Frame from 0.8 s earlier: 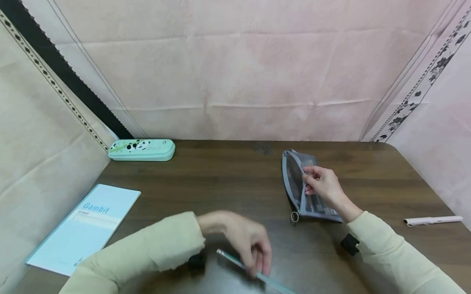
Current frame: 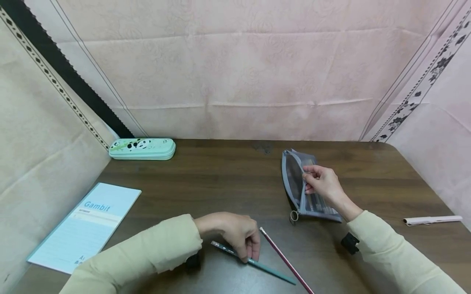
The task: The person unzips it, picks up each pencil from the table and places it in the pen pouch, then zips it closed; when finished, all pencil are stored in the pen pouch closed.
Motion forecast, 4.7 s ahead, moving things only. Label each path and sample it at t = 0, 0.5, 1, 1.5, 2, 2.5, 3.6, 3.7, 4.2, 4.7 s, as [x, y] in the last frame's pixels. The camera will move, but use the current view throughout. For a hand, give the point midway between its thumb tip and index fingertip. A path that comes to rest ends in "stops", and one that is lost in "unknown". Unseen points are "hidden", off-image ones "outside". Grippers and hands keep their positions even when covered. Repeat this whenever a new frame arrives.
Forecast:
teal pencil: [253, 263] [253, 241] [273, 189] [290, 181] [294, 182] [296, 182] hidden hidden hidden hidden
left hand: [247, 262] [249, 239] [275, 183] [289, 176] [293, 176] [294, 178] [293, 178] [293, 181] [285, 239] [288, 249]

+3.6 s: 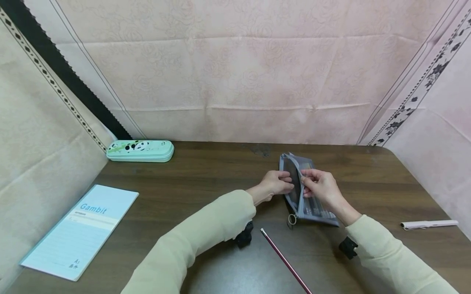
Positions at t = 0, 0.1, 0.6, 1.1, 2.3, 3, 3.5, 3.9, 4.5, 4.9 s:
red striped pencil: [286, 262] [286, 262] [286, 262] [286, 262] [286, 262] [289, 215] [264, 193] [280, 187] [293, 187] [293, 186]
left hand: [292, 181] [291, 184] [284, 243] [286, 253] [281, 258] [274, 219] [262, 197] [280, 188] [294, 186] [295, 189]

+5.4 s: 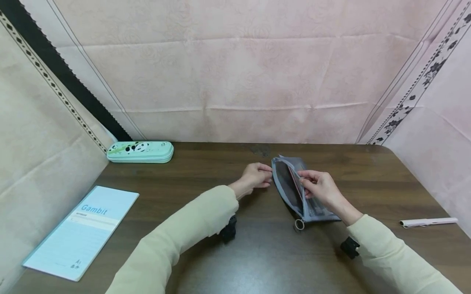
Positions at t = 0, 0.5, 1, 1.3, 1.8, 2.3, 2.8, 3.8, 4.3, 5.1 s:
gray mesh zipper pen pouch: [301, 190] [292, 193] [291, 194] [285, 191] [273, 182] [265, 177] [265, 177] [263, 177] [264, 176] [267, 174]
left hand: [271, 173] [258, 167] [255, 180] [248, 179] [237, 175] [230, 172] [253, 176] [294, 196] [273, 192] [233, 185]
right hand: [297, 177] [292, 187] [291, 196] [306, 191] [308, 188] [297, 183] [295, 184] [295, 184] [296, 182] [298, 179]

